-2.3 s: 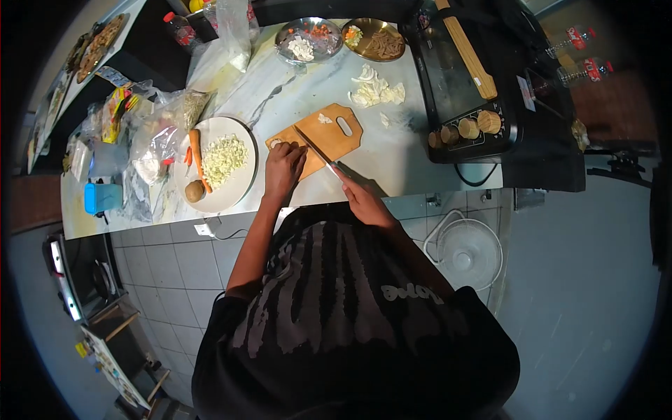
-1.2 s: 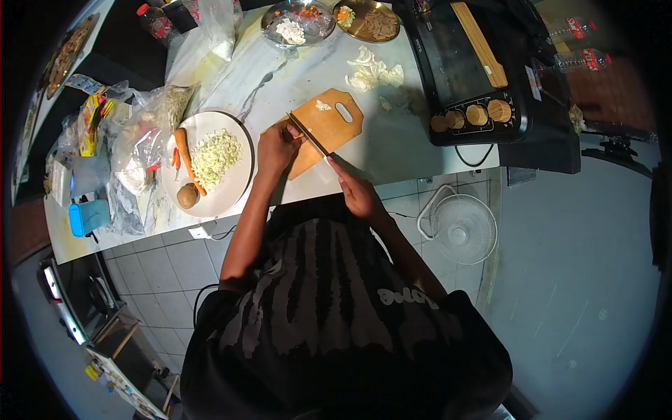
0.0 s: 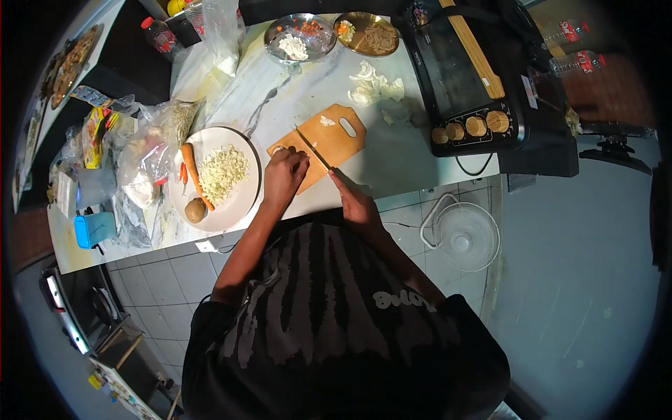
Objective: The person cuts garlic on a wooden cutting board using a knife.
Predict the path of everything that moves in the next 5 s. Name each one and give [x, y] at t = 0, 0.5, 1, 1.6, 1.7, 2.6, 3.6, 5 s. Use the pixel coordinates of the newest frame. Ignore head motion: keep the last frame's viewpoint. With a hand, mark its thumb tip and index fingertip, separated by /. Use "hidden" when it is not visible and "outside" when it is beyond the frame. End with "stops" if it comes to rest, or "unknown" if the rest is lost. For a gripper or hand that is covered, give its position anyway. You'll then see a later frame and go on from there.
kitchen knife: [320, 159] [318, 162] [319, 159] [314, 165] [315, 164] [315, 163] [313, 165] [338, 152]
left hand: [306, 157]/[303, 155] [304, 154]/[299, 151] [304, 158]/[301, 153] [304, 159]/[299, 155] [302, 158]/[297, 154] [297, 158]/[295, 156] [294, 155]/[281, 153] [307, 148]/[312, 133]
right hand: [344, 189]/[333, 169] [340, 192]/[331, 172] [338, 195]/[330, 170] [339, 198]/[328, 175] [340, 195]/[328, 174] [337, 196]/[326, 174] [334, 199]/[323, 178] [353, 182]/[348, 159]

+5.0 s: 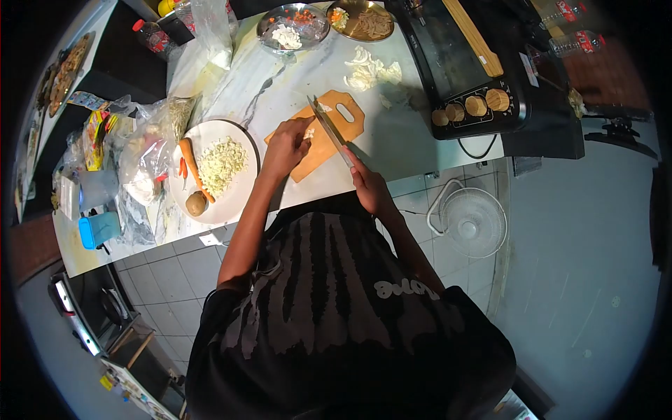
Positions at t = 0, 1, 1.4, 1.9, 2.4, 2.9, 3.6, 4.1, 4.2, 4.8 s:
left hand: [304, 135]/[309, 120] [306, 138]/[307, 120] [309, 132]/[305, 127] [314, 133]/[309, 126] [310, 131]/[306, 128] [313, 130]/[306, 119] [320, 130]/[314, 125] stops
right hand: [352, 167]/[346, 144] [353, 175]/[346, 155] [352, 176]/[346, 156] [353, 178]/[344, 159] [359, 172]/[346, 152] [356, 168]/[347, 146] [357, 173]/[349, 155] stops

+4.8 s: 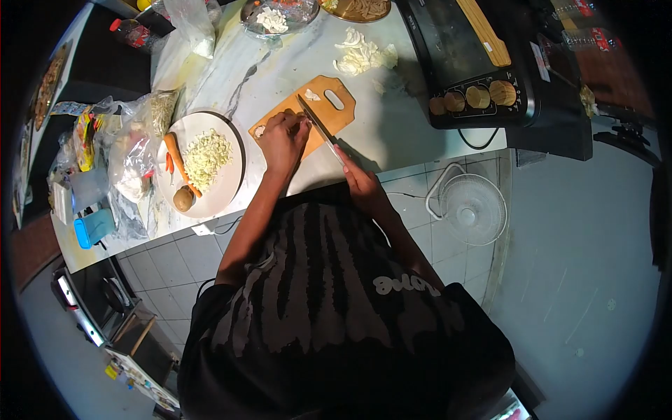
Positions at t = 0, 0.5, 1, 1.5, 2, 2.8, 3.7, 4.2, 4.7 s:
kitchen knife: [324, 132] [323, 130] [317, 126] [342, 140] [323, 151] [253, 176] [325, 149] [322, 149] [328, 181]
left hand: [306, 121]/[301, 115] [304, 118]/[300, 114] [301, 118]/[298, 115] [293, 126]/[285, 120] [293, 121]/[295, 111] [244, 178]/[205, 161] [277, 131]/[271, 133] [233, 159]/[218, 154] [256, 174]/[237, 167]
right hand: [347, 166]/[337, 146] [347, 162]/[336, 141] [345, 161]/[332, 140] [362, 163]/[352, 140] [345, 170]/[336, 148] [275, 177]/[260, 166] [347, 160]/[334, 143] [346, 157]/[331, 144] [358, 183]/[337, 178]

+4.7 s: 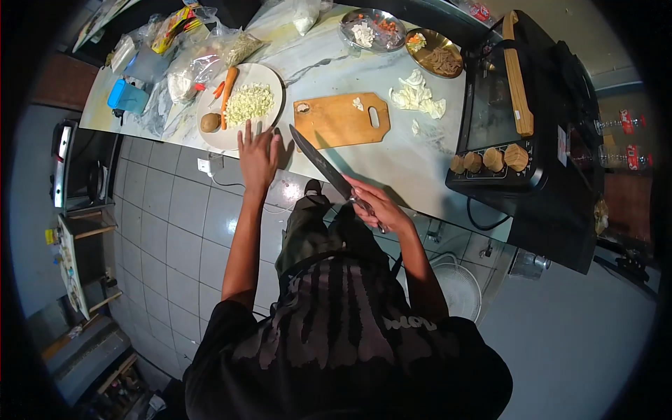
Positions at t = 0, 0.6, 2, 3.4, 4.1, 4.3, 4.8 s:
kitchen knife: [332, 173] [379, 152] [378, 135] [335, 138] [334, 136] [334, 121] [333, 121]
white garlic slices: [358, 104] [358, 104] [329, 115] [330, 116] [330, 118] hidden hidden
left hand: [279, 137]/[269, 123] [306, 143]/[313, 130] [326, 124]/[330, 117] [327, 123]/[330, 117] [324, 124]/[329, 118] [326, 124]/[330, 118] [322, 123]/[324, 117]
right hand: [356, 189]/[341, 176] [385, 172]/[385, 156] [379, 159]/[386, 142] [331, 186]/[337, 158] [328, 188]/[335, 155] [330, 165]/[333, 139] [336, 158]/[338, 132]

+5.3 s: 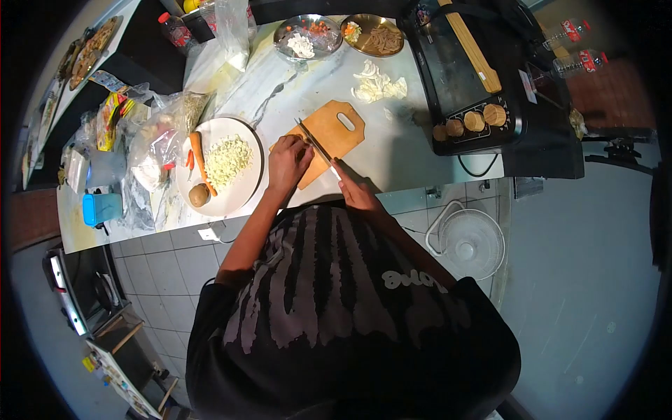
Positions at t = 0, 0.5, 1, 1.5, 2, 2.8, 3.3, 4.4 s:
kitchen knife: [322, 152] [321, 152] [329, 148] [377, 86] [379, 60] [313, 127] [310, 97] [324, 144]
left hand: [310, 145]/[306, 143] [312, 148]/[309, 140] [315, 164]/[313, 155] [340, 115]/[338, 109] [313, 140]/[313, 131] [307, 147]/[303, 140] [308, 144]/[305, 138] [312, 152]/[311, 140]
right hand: [339, 182]/[334, 156] [347, 188]/[334, 157] [351, 173]/[342, 148] [383, 114]/[390, 104] [389, 85]/[392, 80] [347, 122]/[343, 121] [336, 122]/[339, 116] [350, 174]/[337, 150]

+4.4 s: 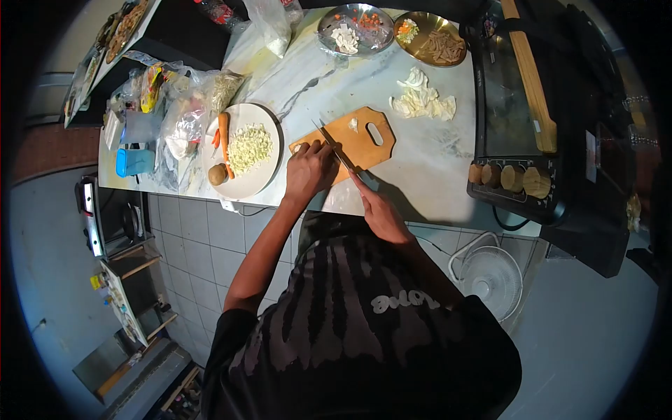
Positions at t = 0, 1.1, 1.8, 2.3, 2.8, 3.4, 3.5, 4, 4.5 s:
kitchen knife: [341, 155] [339, 161] [338, 163] [337, 166] [336, 163] [333, 166] stops
right hand: [362, 193]/[353, 165] [352, 206]/[349, 182] [345, 206]/[348, 181] [343, 207]/[345, 183] [345, 204]/[345, 180] [343, 207]/[341, 182] [343, 207]/[341, 185] [333, 211]/[338, 185] [329, 209]/[333, 185]

